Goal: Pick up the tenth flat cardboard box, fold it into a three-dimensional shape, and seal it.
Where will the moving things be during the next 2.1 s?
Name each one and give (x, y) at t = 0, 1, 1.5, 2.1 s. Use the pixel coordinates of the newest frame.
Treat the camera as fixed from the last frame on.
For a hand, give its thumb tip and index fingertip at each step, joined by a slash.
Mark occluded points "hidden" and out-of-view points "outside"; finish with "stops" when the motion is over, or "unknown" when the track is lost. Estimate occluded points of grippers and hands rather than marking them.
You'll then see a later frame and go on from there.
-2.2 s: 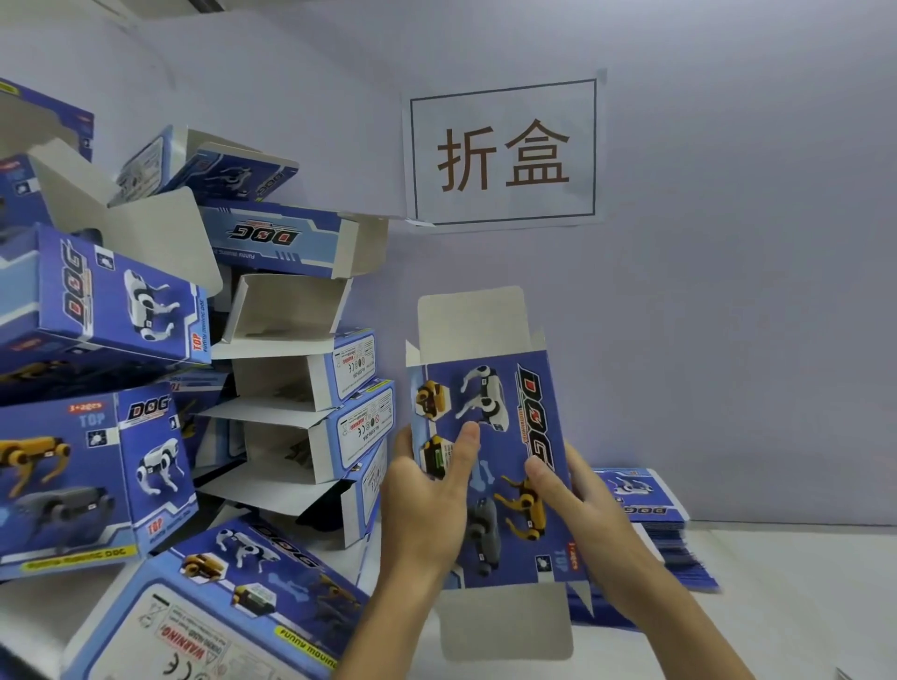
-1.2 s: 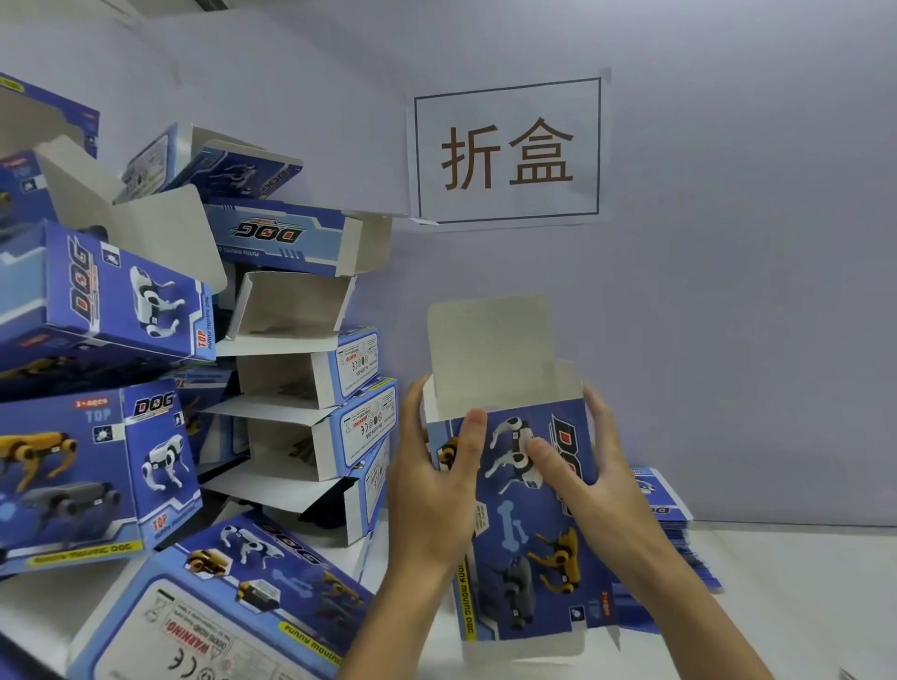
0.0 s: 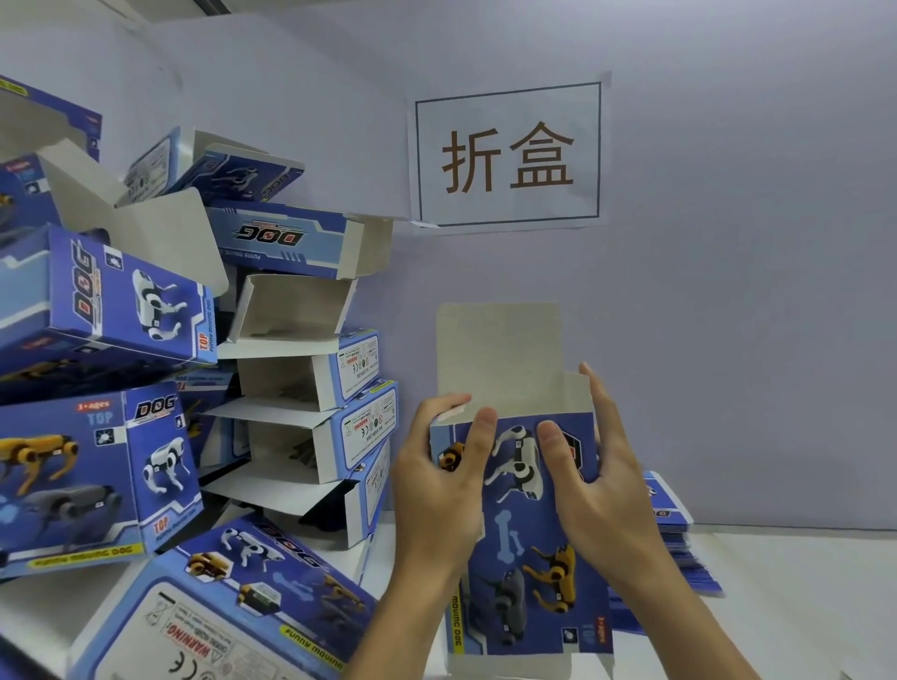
left hand: (487, 415)/(476, 391) (448, 414)/(479, 425) (447, 418)/(455, 385) (410, 411)/(454, 408)
right hand: (550, 431)/(581, 352) (558, 410)/(544, 412) (548, 419)/(536, 398) (600, 414)/(550, 418)

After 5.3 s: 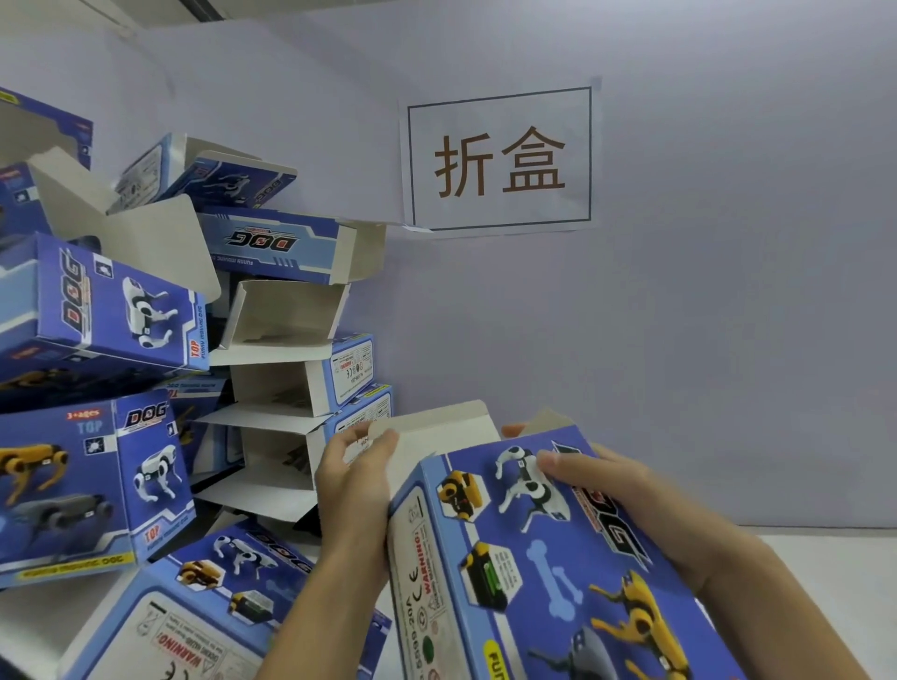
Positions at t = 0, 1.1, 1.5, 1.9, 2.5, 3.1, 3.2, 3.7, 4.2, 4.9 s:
blue robot dog cardboard box: (540, 568) (513, 536) (514, 539) (505, 531) stops
left hand: (387, 427)/(377, 420) (426, 397)/(458, 416) (440, 418)/(421, 370) (423, 434)/(455, 420) (467, 425)/(466, 412) (465, 435)/(464, 420) (460, 442)/(467, 422) (470, 447)/(477, 430) (466, 451)/(478, 433) (463, 445)/(476, 437)
right hand: (529, 465)/(498, 456) (522, 434)/(521, 405) (552, 422)/(552, 388) (559, 419)/(534, 419) (553, 430)/(525, 414) (537, 438)/(523, 415) (534, 442)/(521, 413) (532, 450)/(529, 422) (523, 447)/(529, 423) (529, 458)/(527, 441)

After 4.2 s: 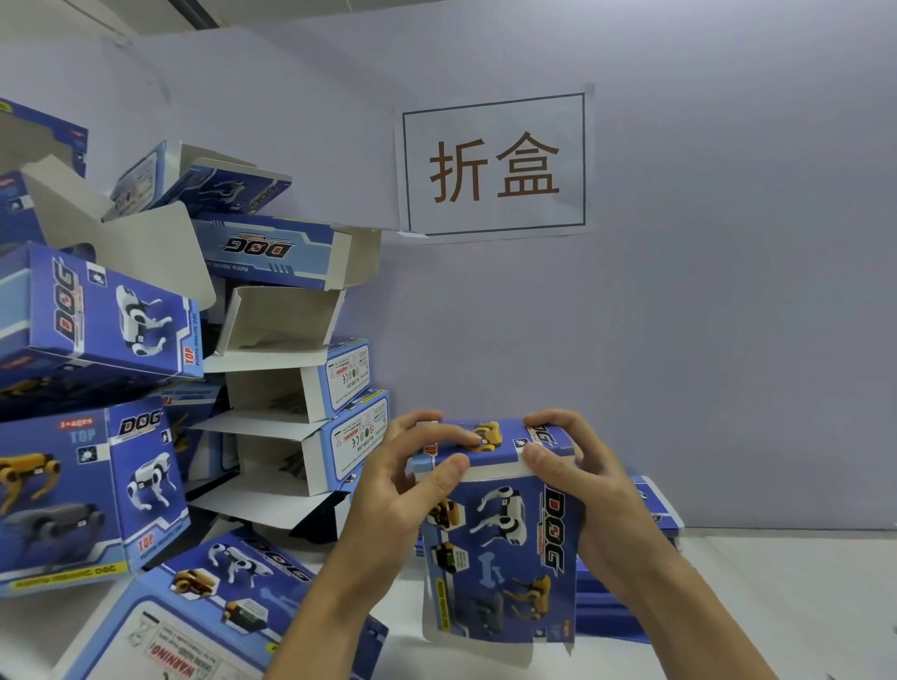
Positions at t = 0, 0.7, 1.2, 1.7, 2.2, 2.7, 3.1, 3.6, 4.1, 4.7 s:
blue robot dog cardboard box: (500, 534) (496, 536) (494, 534) (501, 535) (499, 536) (503, 529) (491, 527) (490, 528) (491, 532) (479, 494)
left hand: (460, 457)/(472, 438) (457, 451)/(470, 443) (478, 455)/(460, 428) (479, 455)/(466, 437) (489, 458)/(471, 449) (503, 495)/(507, 457) (468, 440)/(469, 402) (499, 489)/(498, 456) (488, 497)/(490, 466) (433, 424)/(420, 398)
right hand: (517, 453)/(524, 428) (522, 464)/(521, 446) (515, 453)/(516, 435) (528, 463)/(525, 423) (534, 454)/(529, 435) (538, 467)/(536, 462) (530, 456)/(512, 413) (525, 477)/(516, 475) (495, 490)/(503, 481) (538, 419)/(544, 383)

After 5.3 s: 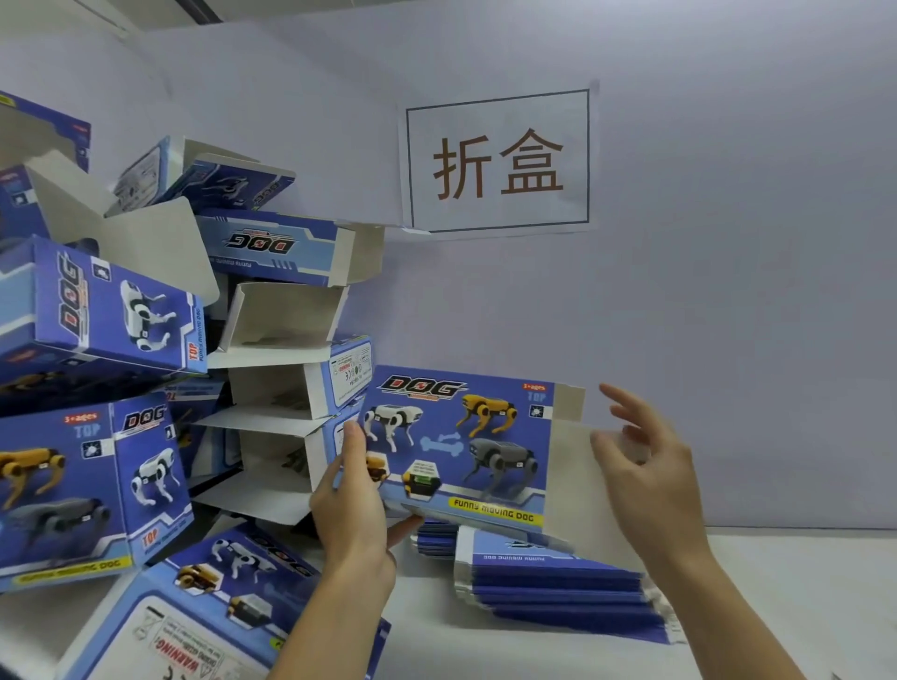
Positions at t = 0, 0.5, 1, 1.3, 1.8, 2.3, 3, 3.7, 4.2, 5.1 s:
blue robot dog cardboard box: (460, 451) (417, 416) (500, 487) (512, 589) (525, 610) (536, 607) (537, 606) (525, 620) (545, 630) (537, 633)
left hand: (353, 419)/(382, 455) (316, 443)/(348, 446) (392, 463)/(395, 449) (440, 402)/(442, 438) (460, 481)/(433, 506) (453, 477)/(458, 523) (459, 477)/(460, 506) (479, 444)/(482, 454) (503, 491)/(511, 493) (491, 431)/(507, 415)
right hand: (593, 426)/(597, 381) (572, 419)/(545, 421) (587, 447)/(618, 418) (542, 469)/(542, 393) (548, 440)/(530, 420) (586, 463)/(588, 482) (599, 491)/(570, 470) (569, 437)/(561, 480) (587, 491)/(589, 503) (552, 422)/(553, 405)

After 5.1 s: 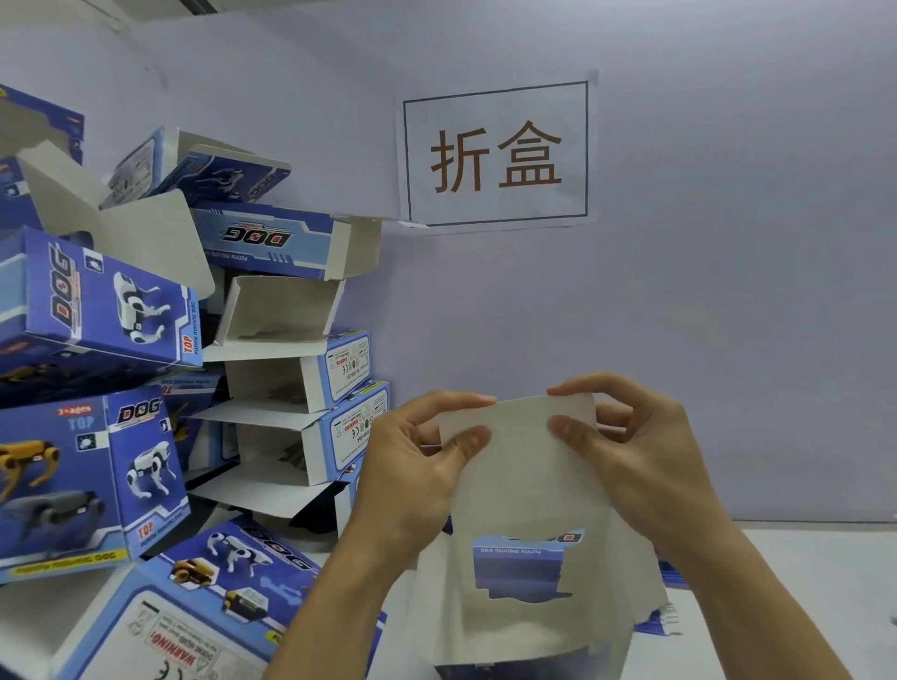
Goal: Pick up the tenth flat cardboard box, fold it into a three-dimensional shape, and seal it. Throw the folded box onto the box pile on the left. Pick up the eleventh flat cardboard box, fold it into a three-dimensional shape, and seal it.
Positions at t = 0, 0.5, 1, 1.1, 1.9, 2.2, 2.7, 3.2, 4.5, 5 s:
blue robot dog cardboard box: (530, 624) (548, 610) (580, 566) (579, 545) (522, 423) (618, 523) (140, 118) stops
blue robot dog cardboard box: (543, 540) (543, 540) (543, 540) (543, 540) (543, 540) (543, 540) (543, 540) (543, 540) (531, 526) (527, 532)
left hand: (487, 424)/(502, 407) (473, 412)/(467, 379) (501, 613)/(526, 489) (500, 592)/(512, 483) (471, 468)/(456, 440) (521, 455)/(512, 465) (460, 221)/(439, 248) (488, 520)/(480, 476) (474, 538)/(486, 518) (485, 533)/(486, 522)
right hand: (547, 415)/(549, 398) (597, 406)/(593, 376) (695, 394)/(679, 388) (730, 396)/(695, 385) (612, 454)/(569, 455) (680, 554)/(661, 529) (589, 533)/(568, 535) (568, 548)/(560, 496) (554, 523)/(543, 519) (546, 533)/(539, 520)

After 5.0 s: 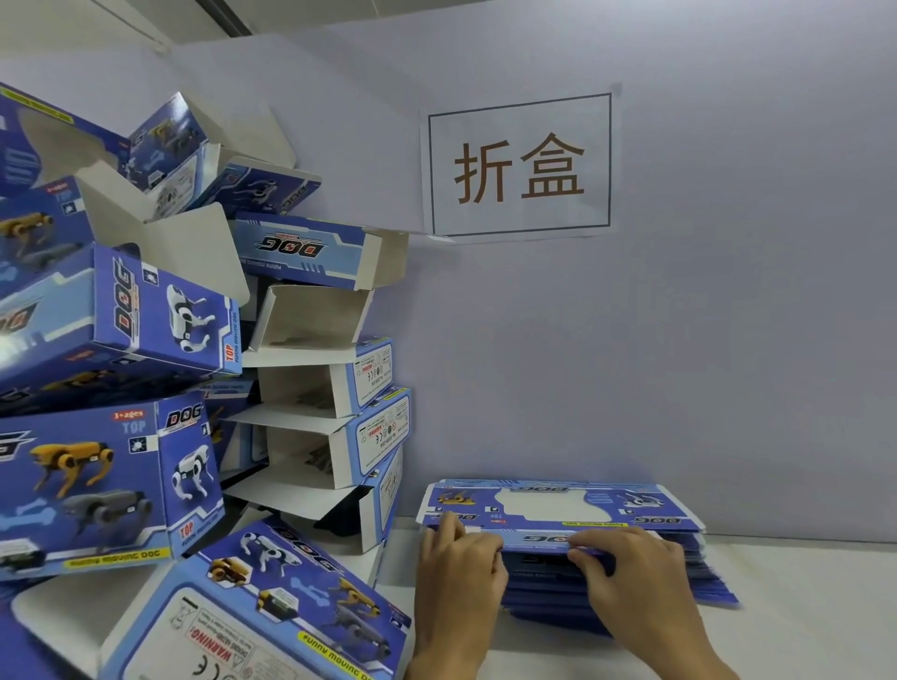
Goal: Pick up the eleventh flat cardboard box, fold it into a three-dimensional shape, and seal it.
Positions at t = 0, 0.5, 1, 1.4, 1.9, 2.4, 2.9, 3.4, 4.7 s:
blue robot dog cardboard box: (549, 541) (544, 532) (599, 445) (579, 423) (545, 488) (542, 498) (556, 523) (569, 535) (542, 521)
left hand: (507, 541)/(508, 530) (519, 577)/(516, 546) (496, 493)/(467, 453) (502, 434)/(441, 398) (503, 449)/(487, 429) (497, 463)/(478, 441) (552, 473)/(485, 363) (579, 491)/(504, 418) (517, 462)/(453, 389)
right hand: (568, 544)/(560, 530) (570, 541)/(552, 530) (658, 476)/(646, 469) (681, 425)/(661, 433) (610, 449)/(606, 429) (631, 435)/(632, 409) (588, 427)/(591, 427) (592, 411)/(609, 446) (540, 503)/(543, 428)

